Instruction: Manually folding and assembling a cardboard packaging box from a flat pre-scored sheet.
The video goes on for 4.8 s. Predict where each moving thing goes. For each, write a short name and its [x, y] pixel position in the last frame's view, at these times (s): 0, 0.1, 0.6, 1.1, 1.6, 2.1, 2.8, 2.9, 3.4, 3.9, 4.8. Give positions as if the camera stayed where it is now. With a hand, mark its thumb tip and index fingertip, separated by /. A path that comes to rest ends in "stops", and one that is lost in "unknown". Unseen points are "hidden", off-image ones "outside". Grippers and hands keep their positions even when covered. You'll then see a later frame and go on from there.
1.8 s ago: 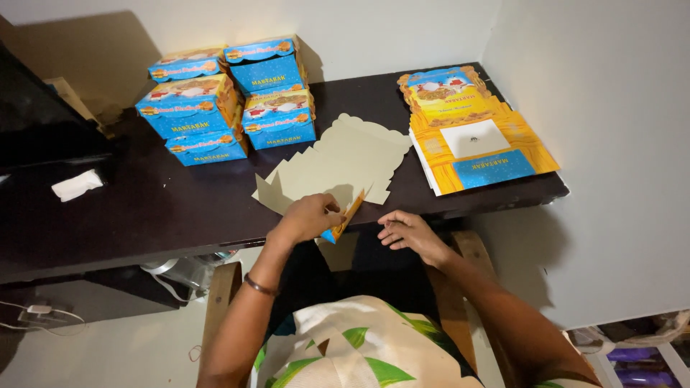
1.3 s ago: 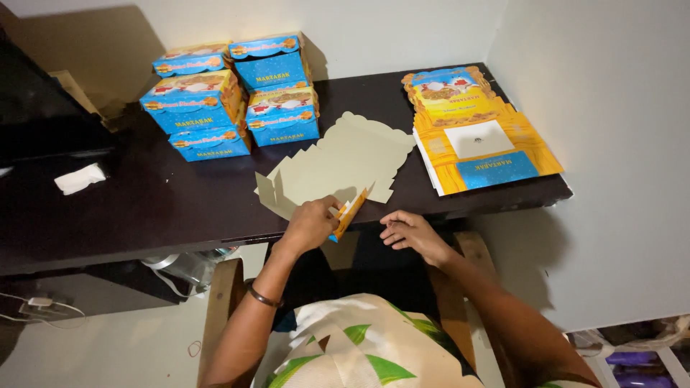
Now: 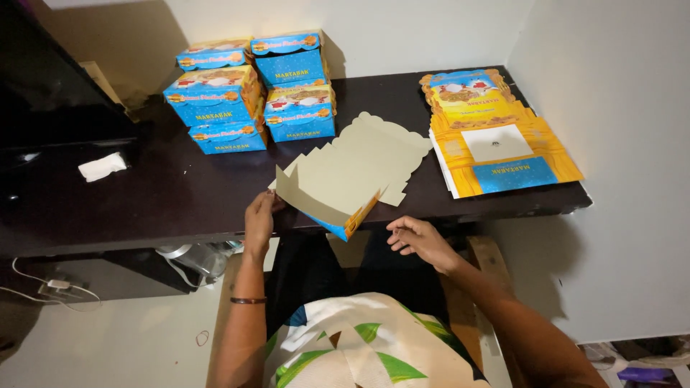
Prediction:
left hand: [272, 194]/[280, 190] [267, 195]/[271, 187] [346, 228]/[348, 225] [345, 228]/[347, 227] [353, 231]/[348, 229] [350, 236]/[348, 232] [350, 231]/[349, 231] [352, 232]/[349, 230] [362, 218]/[357, 217] [364, 221]/[359, 215] [355, 226]/[352, 220]
right hand: [396, 232]/[388, 228] [396, 231]/[388, 228] [363, 221]/[360, 228] [356, 231]/[357, 231] [359, 231]/[359, 232] [355, 233]/[358, 236] [357, 235]/[359, 236] [358, 235]/[361, 238] [366, 223]/[361, 223] [369, 220]/[366, 225] [364, 226]/[360, 225]

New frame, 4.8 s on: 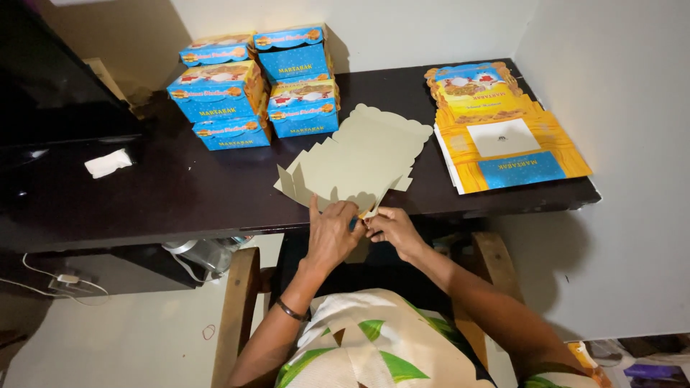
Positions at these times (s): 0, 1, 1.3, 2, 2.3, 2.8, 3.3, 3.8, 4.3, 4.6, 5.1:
die-cut cardboard box blank: [354, 165] [357, 166] [357, 164] [358, 161] [359, 162] [358, 163] [354, 171] [353, 175] [360, 174] [365, 173] [375, 173]
left hand: [359, 222]/[356, 216] [362, 219]/[357, 214] [359, 219]/[357, 214] [375, 204]/[367, 204] [373, 200]/[367, 198] [364, 198]/[357, 200] [355, 244]/[361, 232] [343, 242]/[347, 240] [290, 191]/[279, 179] [296, 199]/[289, 175] [312, 213]/[325, 185]
right hand: [367, 222]/[364, 221] [372, 213]/[369, 216] [368, 220]/[366, 215] [381, 210]/[377, 212] [382, 209]/[378, 214] [386, 208]/[389, 216] [386, 208]/[391, 217] [388, 208]/[392, 216] [401, 200]/[409, 210] [407, 198]/[415, 209] [414, 194]/[424, 207]

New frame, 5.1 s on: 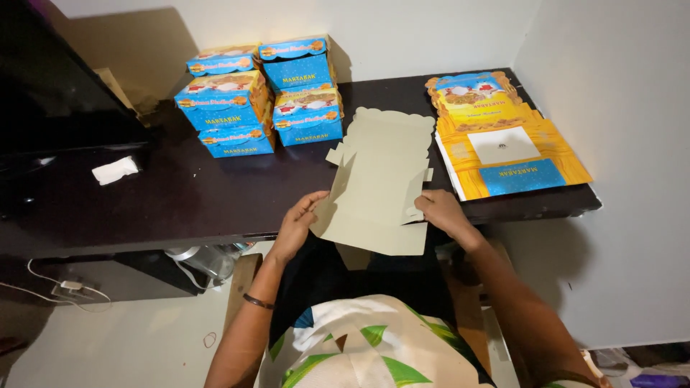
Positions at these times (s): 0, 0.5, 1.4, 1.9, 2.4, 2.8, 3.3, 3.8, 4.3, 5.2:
die-cut cardboard box blank: [377, 180] [387, 181] [396, 184] stops
left hand: [316, 219]/[328, 191] [343, 235]/[349, 205] [349, 214]/[347, 201] [369, 189]/[359, 196] [358, 186]/[356, 197] [372, 187]/[362, 197] [347, 189]/[347, 193] [334, 197]/[338, 201] stops
right hand: [416, 201]/[426, 214] [429, 193]/[431, 200] [379, 220]/[363, 202] [374, 221]/[366, 208] [383, 219]/[373, 213] [377, 227]/[366, 211] [375, 245]/[366, 241] [366, 248]/[375, 245] [372, 233]/[383, 237] [358, 228]/[369, 229]

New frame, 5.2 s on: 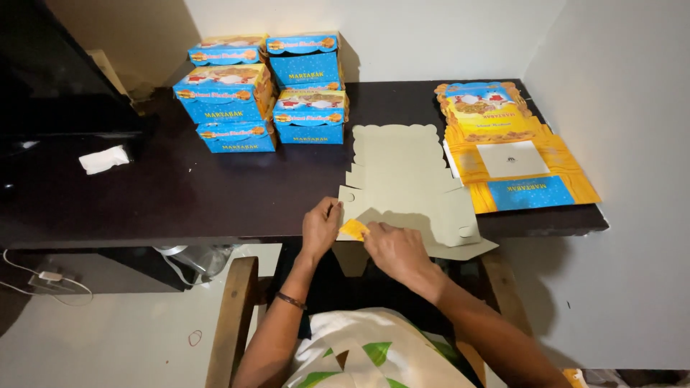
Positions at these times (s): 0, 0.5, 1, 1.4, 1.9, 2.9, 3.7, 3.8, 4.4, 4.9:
die-cut cardboard box blank: [405, 189] [411, 178] [404, 173] [406, 173] stops
left hand: [337, 205]/[341, 208] [348, 218]/[352, 217] [357, 218]/[360, 219] [370, 214]/[373, 215] [373, 215]/[375, 218] [375, 215]/[372, 218] stops
right hand: [365, 239]/[375, 240] [374, 220]/[386, 223] [376, 208]/[385, 215] [372, 202]/[378, 210] [376, 197]/[381, 212] [374, 205]/[378, 211] [384, 216]/[390, 223] stops

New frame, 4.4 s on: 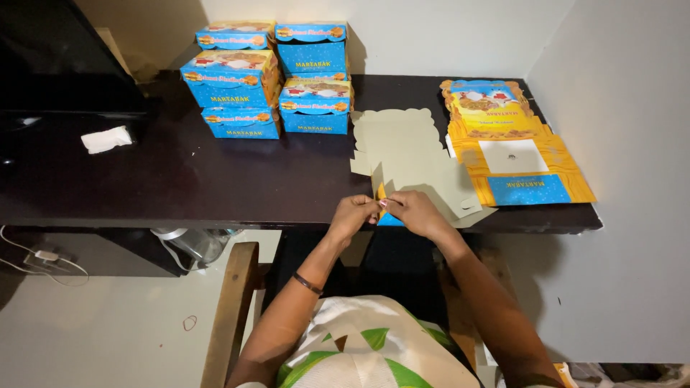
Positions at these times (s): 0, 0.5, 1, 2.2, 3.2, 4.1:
right hand: [386, 206]/[391, 213] [385, 203]/[390, 209] [381, 207]/[386, 205] [389, 210]/[382, 204] [389, 214]/[391, 214] [402, 218]/[390, 209]

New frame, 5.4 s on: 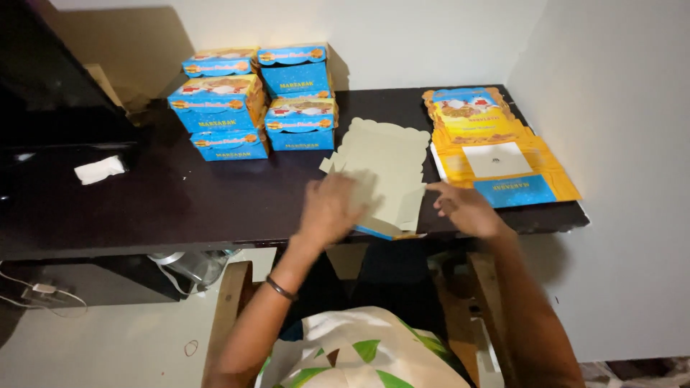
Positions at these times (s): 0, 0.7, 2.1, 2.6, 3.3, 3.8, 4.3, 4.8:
left hand: [364, 206]/[356, 181] [383, 235]/[379, 236] [370, 238]/[365, 248] [366, 230]/[362, 243] [371, 211]/[366, 214] [370, 243]/[380, 238] [363, 260]/[374, 260] [356, 248]/[371, 245]
right hand: [447, 203]/[426, 189] [411, 229]/[403, 232] [399, 231]/[392, 226] [407, 233]/[399, 228] [405, 230]/[396, 225] [406, 226]/[396, 222] [408, 232]/[396, 231] [392, 241]/[380, 237]

